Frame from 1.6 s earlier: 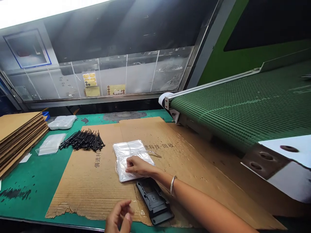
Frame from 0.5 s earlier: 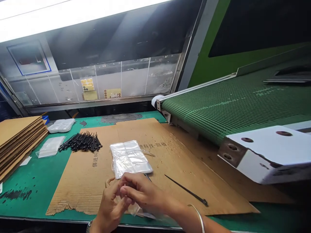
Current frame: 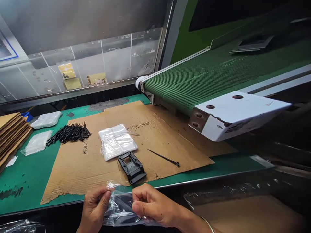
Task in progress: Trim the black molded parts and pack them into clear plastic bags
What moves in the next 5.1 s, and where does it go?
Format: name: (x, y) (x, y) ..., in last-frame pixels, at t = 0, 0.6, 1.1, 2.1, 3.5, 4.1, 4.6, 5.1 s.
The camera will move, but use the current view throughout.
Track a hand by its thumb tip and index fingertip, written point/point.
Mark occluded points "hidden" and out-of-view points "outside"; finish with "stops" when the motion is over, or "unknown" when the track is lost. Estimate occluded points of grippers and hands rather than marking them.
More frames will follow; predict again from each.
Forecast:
black molded part with square opening: (132, 167) (132, 167) (132, 167) (132, 167) (132, 167) (149, 179) (123, 218) (124, 201)
clear plastic bag: (120, 207) (126, 218) (126, 214) (156, 205) (108, 183) (111, 185) (119, 178) (120, 176)
left hand: (111, 191)/(114, 190) (110, 195)/(114, 193) (110, 196)/(114, 195) (138, 218)/(139, 231) (94, 184)/(95, 181) (98, 183)/(99, 182) (105, 182)/(106, 181) (113, 185)/(114, 176)
right hand: (132, 205)/(141, 211) (140, 215)/(146, 224) (141, 215)/(147, 227) outside (135, 161)/(142, 166) (147, 191)/(142, 189) (131, 200)/(133, 214) (133, 198)/(128, 190)

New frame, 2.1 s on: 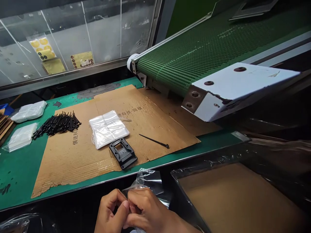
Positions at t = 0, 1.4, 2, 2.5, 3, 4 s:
black molded part with square opening: (122, 153) (124, 153) (140, 163) (115, 202) (116, 186) (121, 177)
clear plastic bag: (147, 186) (101, 170) (104, 171) (111, 165) (112, 163) (127, 176)
left hand: (129, 201)/(130, 211) (86, 173)/(88, 170) (90, 171)/(91, 170) (97, 170)/(98, 169) (104, 173)/(105, 164) (100, 193)/(88, 172)
right hand: (119, 219)/(138, 213) (126, 147)/(133, 151) (137, 176)/(133, 173) (122, 186)/(124, 198) (125, 182)/(120, 175) (127, 179)/(130, 172)

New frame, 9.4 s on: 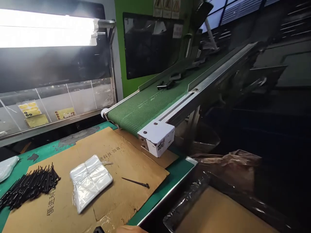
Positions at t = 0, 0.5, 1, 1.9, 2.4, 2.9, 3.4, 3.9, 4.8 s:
thin black trimming tool: (136, 182) (131, 183) outside outside outside outside outside outside outside

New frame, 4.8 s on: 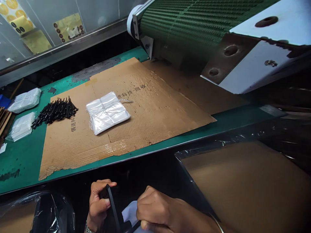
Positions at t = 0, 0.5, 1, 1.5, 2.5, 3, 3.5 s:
thin black trimming tool: (135, 227) (133, 223) (124, 168) (114, 187) (114, 192) (118, 174) (130, 151)
black molded part with square opening: (113, 210) (113, 207) (121, 180) (118, 198) (114, 201) (112, 203) (107, 199)
left hand: (107, 199)/(108, 184) (108, 194)/(109, 180) (104, 176)/(94, 161) (110, 182)/(107, 166) (106, 187)/(103, 166) (108, 192)/(113, 171) (110, 186)/(118, 172)
right hand: (141, 224)/(153, 232) (140, 215)/(147, 220) (126, 186)/(131, 192) (127, 187)/(131, 197) (124, 192)/(130, 203) (128, 176)/(135, 187) (139, 153)/(141, 165)

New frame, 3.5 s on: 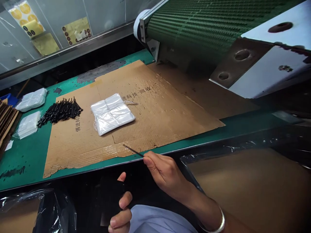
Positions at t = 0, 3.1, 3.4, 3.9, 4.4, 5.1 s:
thin black trimming tool: (137, 153) (165, 120) stops
black molded part with square opening: (112, 201) (126, 141) stops
clear plastic bag: hidden (109, 194) (119, 198) (120, 199) (152, 180) (119, 177)
right hand: (145, 156)/(147, 168) (124, 206)/(126, 197) (135, 220)/(145, 209) (137, 207)/(146, 204) (119, 205)/(140, 204) (121, 170)/(125, 179)

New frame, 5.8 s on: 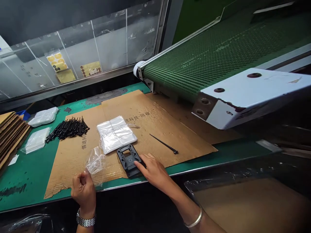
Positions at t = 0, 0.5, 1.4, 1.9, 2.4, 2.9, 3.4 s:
black molded part with square opening: (131, 161) (123, 188) (113, 176) (118, 183) (116, 200) (106, 193) (105, 196)
clear plastic bag: (96, 165) (113, 169) (113, 173) (123, 185) (120, 200) (114, 192) (111, 195)
left hand: (87, 170)/(86, 175) (104, 176)/(106, 171) (117, 188)/(121, 180) (158, 226)/(157, 213) (106, 183)/(105, 178) (95, 183)/(91, 174) (99, 189)/(96, 177)
right hand: (134, 157)/(141, 164) (129, 178)/(130, 185) (123, 177)/(123, 166) (127, 180)/(123, 172) (125, 198)/(121, 193) (145, 182)/(144, 193) (115, 211)/(116, 179)

